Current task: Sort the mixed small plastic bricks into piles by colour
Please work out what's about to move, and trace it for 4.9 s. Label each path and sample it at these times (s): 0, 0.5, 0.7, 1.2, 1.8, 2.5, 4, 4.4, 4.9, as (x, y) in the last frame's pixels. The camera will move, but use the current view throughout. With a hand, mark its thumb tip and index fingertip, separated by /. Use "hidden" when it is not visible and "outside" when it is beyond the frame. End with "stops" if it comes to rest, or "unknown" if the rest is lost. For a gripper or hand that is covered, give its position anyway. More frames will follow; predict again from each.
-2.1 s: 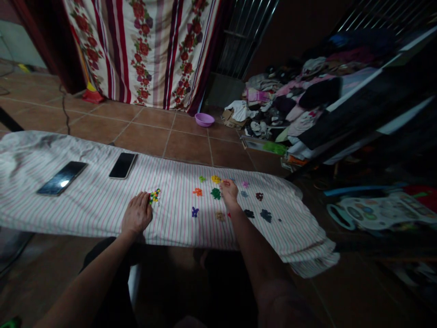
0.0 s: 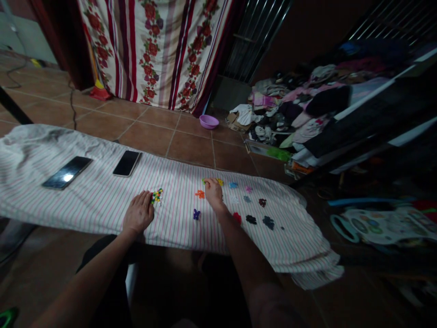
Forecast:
small dark green brick: hidden hidden hidden hidden hidden (160, 196) (164, 195) (167, 196) (192, 195)
right hand: (209, 184)/(203, 182) (173, 191)/(165, 189) (167, 192)/(160, 190) (167, 193)/(164, 192) (168, 196)/(163, 191) (162, 199)/(159, 196) (166, 198)/(165, 196) (169, 202)/(167, 197) (192, 198)/(190, 194)

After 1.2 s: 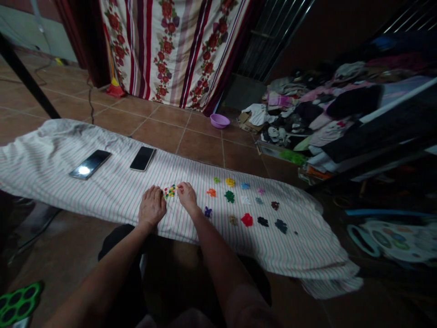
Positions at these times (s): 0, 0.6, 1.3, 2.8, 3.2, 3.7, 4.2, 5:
small dark green brick: hidden hidden (173, 192) (177, 191) (180, 193) (204, 193) (234, 196) (234, 197)
right hand: (179, 189)/(177, 189) (181, 193)/(176, 188) (175, 195)/(172, 192) (178, 195)/(178, 192) (181, 198)/(179, 194) (204, 196)/(202, 192) (236, 198)/(233, 195) (237, 199)/(233, 195)

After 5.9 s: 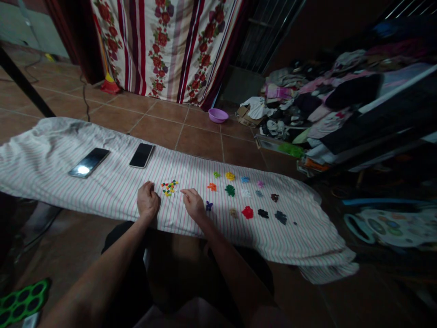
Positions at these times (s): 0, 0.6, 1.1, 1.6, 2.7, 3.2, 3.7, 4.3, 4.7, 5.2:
small dark green brick: hidden hidden hidden hidden (171, 180) (180, 178) (213, 184) (232, 189) stops
right hand: (185, 196)/(179, 192) (173, 181)/(170, 180) (174, 182)/(171, 182) (174, 182)/(171, 182) (174, 182)/(169, 179) (180, 180)/(178, 177) (215, 185)/(212, 182) (235, 190)/(231, 187) (235, 192)/(231, 188) (237, 193)/(232, 188)

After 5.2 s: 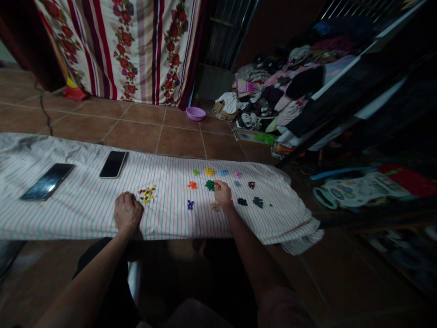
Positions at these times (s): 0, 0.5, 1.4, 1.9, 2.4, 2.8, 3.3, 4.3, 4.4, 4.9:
small white brick: hidden hidden (155, 193) (158, 194) (169, 192) (199, 187) (227, 185) hidden hidden hidden
right hand: (217, 187)/(212, 182) (206, 185)/(202, 182) (158, 196)/(154, 192) (159, 195)/(157, 195) (171, 194)/(168, 193) (200, 189)/(198, 186) (228, 187)/(227, 185) (213, 194)/(207, 190) (200, 200)/(193, 196) (150, 218)/(148, 205)

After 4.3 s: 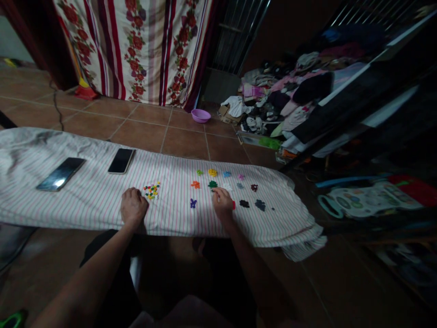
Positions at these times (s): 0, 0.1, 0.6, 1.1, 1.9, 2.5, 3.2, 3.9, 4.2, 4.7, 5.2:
small pink brick: hidden hidden hidden hidden hidden (151, 185) (183, 183) (221, 182) (241, 181) stops
right hand: (216, 194)/(210, 190) (203, 199)/(196, 195) (154, 213)/(152, 201) (157, 197)/(154, 190) (152, 185)/(152, 187) (153, 184)/(153, 184) (182, 184)/(182, 184) (223, 184)/(219, 182) (243, 181)/(240, 179) unknown

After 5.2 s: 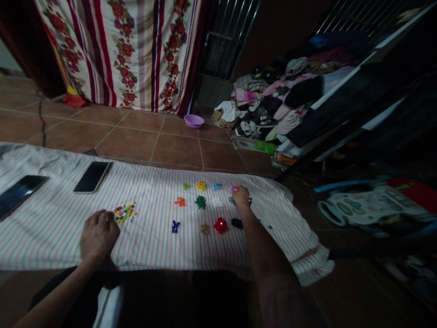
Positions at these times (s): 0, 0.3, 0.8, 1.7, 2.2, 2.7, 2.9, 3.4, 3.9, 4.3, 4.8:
small orange brick: hidden hidden hidden hidden hidden hidden hidden (121, 211) (134, 209) (163, 201) (186, 198)
right hand: (232, 189)/(233, 189) (232, 188)/(234, 188) (237, 191)/(234, 185) (181, 197)/(176, 195) (126, 210)/(123, 210) (118, 213)/(122, 211) (119, 212)/(123, 211) (120, 212)/(121, 212) (135, 210)/(135, 210) (165, 203)/(162, 201) (187, 198)/(185, 195)

